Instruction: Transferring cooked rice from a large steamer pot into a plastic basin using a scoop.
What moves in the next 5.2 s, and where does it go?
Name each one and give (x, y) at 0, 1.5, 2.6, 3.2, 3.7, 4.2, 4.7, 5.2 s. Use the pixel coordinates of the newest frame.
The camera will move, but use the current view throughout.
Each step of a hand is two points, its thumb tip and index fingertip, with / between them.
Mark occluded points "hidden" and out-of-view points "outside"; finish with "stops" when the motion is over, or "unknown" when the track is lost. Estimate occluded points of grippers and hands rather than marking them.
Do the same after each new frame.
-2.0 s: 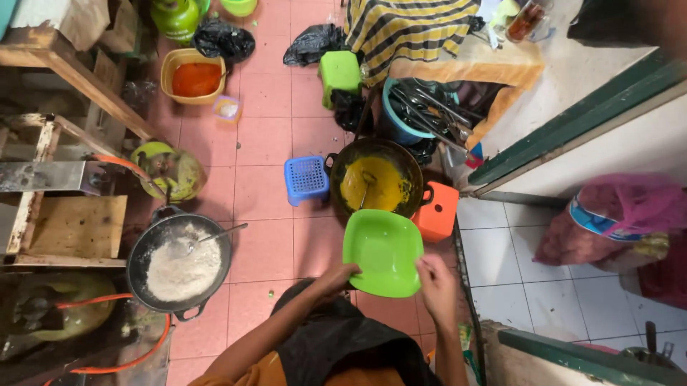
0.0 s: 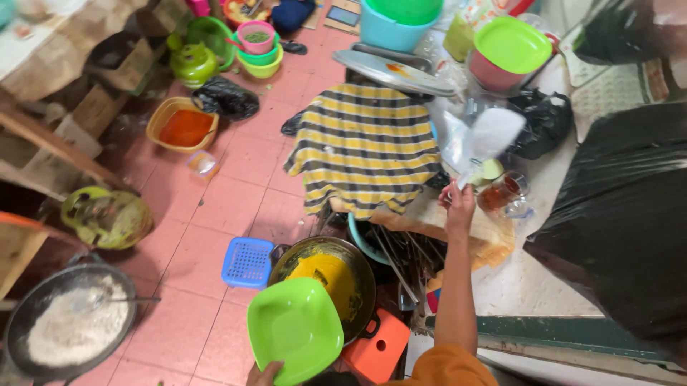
green square plastic bowl: (295, 328) outside hidden hidden hidden hidden hidden hidden
white plastic rice paddle: (488, 142) outside hidden hidden hidden hidden hidden hidden
left hand: (275, 374)/(274, 363) outside unknown
right hand: (457, 181)/(454, 177) outside unknown

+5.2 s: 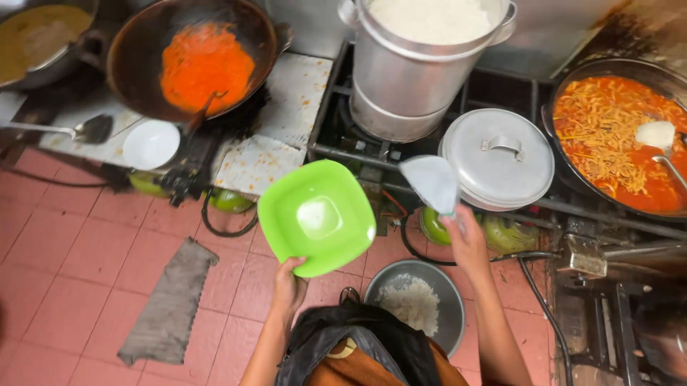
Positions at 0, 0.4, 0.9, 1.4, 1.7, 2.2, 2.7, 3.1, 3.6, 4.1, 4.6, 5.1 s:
green square plastic bowl: (317, 218) (254, 25) outside outside outside outside outside outside outside outside outside outside
white plastic rice paddle: (435, 188) outside outside (404, 7) (392, 24) outside (434, 10) (407, 20) (445, 11) (427, 32) outside (438, 17)
left hand: (302, 258)/(302, 240) (264, 69)/(274, 59) outside outside outside outside outside/(319, 6) outside/(314, 1) outside outside outside outside
right hand: (449, 219)/(450, 208) (499, 17)/(514, 14) outside outside/(417, 9) (392, 16)/(407, 25) outside (427, 6)/(443, 20) (404, 16)/(420, 28) (463, 15)/(467, 14) (425, 32)/(439, 46) (479, 2)/(481, 10) (439, 23)/(444, 28)

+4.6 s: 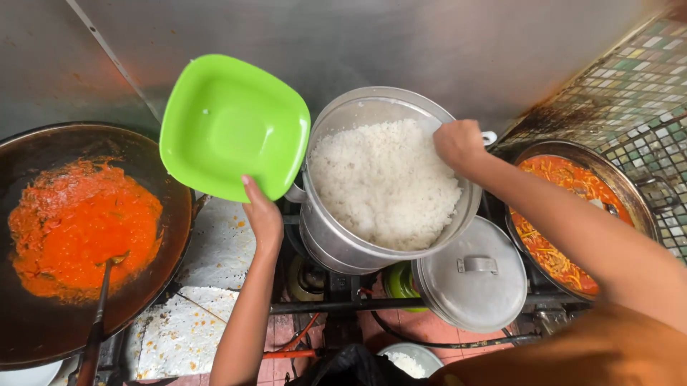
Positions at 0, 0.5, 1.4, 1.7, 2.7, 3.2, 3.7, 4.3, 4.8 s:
green square plastic bowl: (235, 128) (240, 133) (215, 157) (218, 158) (293, 198) (407, 177) (429, 142) (436, 164) (426, 175)
white plastic rice paddle: (445, 139) (405, 162) (439, 180) (453, 187) (478, 288) (484, 291) stops
left hand: (244, 177)/(252, 164) (248, 179)/(260, 170) (231, 211)/(234, 198) (231, 217)/(235, 202) (278, 244)/(283, 215) (388, 243)/(391, 224) (378, 247)/(372, 228) (374, 249)/(370, 242) (369, 244)/(364, 232)
right hand: (448, 144)/(450, 149) (409, 168)/(413, 170) (443, 192)/(447, 194) (431, 202)/(435, 203) (484, 300)/(491, 285) (438, 260)/(444, 213) (422, 146)/(410, 120) (435, 161)/(442, 148) (451, 177)/(439, 148)

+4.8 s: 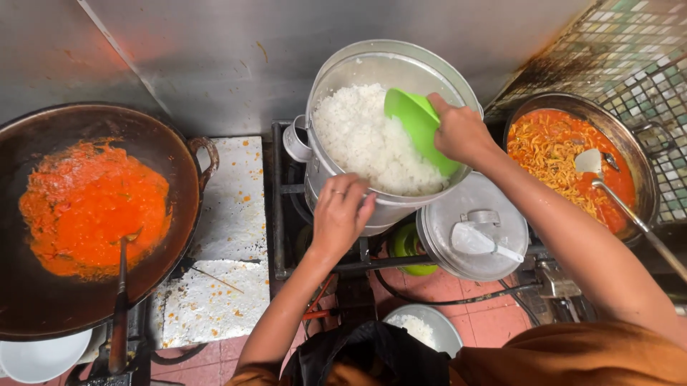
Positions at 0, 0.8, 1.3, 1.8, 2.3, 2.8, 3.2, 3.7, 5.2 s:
green square plastic bowl: (423, 130) (386, 131) (373, 135) (394, 130) (379, 133) (388, 131) (426, 110) (448, 117) outside
large aluminum steamer pot: (391, 134) (392, 135) (394, 137) (394, 137) (393, 139) (382, 151) stops
left hand: (371, 197)/(365, 185) (357, 196)/(313, 150) (358, 196)/(315, 151) (356, 194)/(312, 147) (358, 193)/(318, 147) (342, 179)/(310, 140) (301, 177)/(282, 147) (298, 180)/(305, 152) (423, 312)/(423, 309)
right hand: (447, 128)/(434, 101) (400, 124)/(387, 114) (381, 136)/(375, 135) (396, 124)/(392, 117) (384, 123)/(379, 123) (395, 119)/(386, 118) (447, 106)/(432, 107) (471, 122)/(454, 116) outside

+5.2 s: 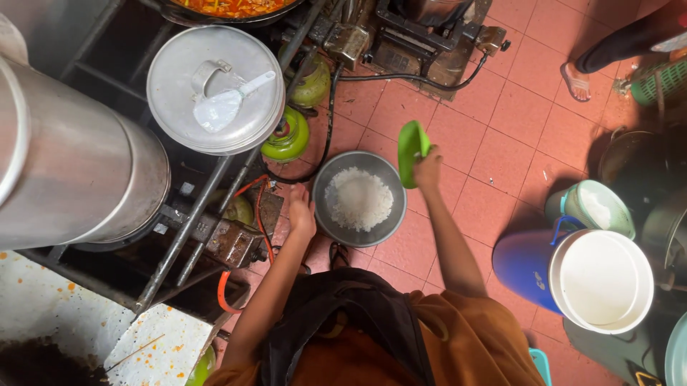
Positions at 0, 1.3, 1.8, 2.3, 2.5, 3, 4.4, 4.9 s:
green square plastic bowl: (412, 153) (5, 63) outside outside (0, 120) outside (416, 176) (544, 256)
large aluminum steamer pot: (75, 161) (53, 98) (72, 94) (82, 95) (83, 93) (85, 144) stops
left hand: (293, 188)/(299, 183) outside outside outside outside outside (342, 236)/(345, 235) (337, 248)/(319, 254)
right hand: (420, 155)/(432, 145) outside/(14, 25) outside outside/(15, 111) (5, 112)/(25, 112) outside (427, 192)/(431, 185) (538, 241)/(554, 244)

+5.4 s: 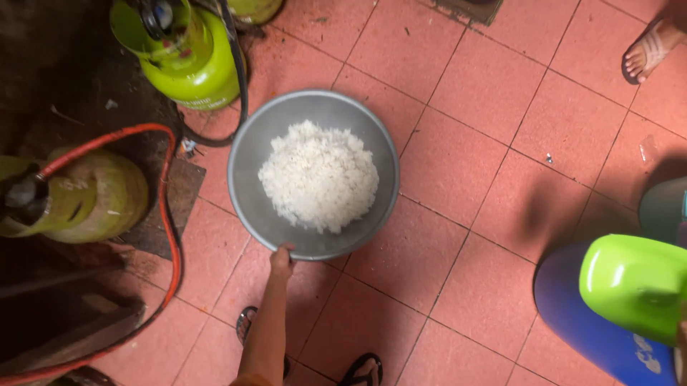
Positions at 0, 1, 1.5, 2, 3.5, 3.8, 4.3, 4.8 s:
green square plastic bowl: (511, 286) (284, 233) (262, 357) (269, 278) (411, 1) outside hidden outside
gray plastic basin: (313, 175) (253, 367) hidden hidden (288, 116) (290, 77) stops
blue bucket with white interior: (606, 322) (384, 193) (287, 183) (287, 183) (287, 183) (287, 183) hidden hidden
left hand: (292, 244)/(291, 243) outside unknown

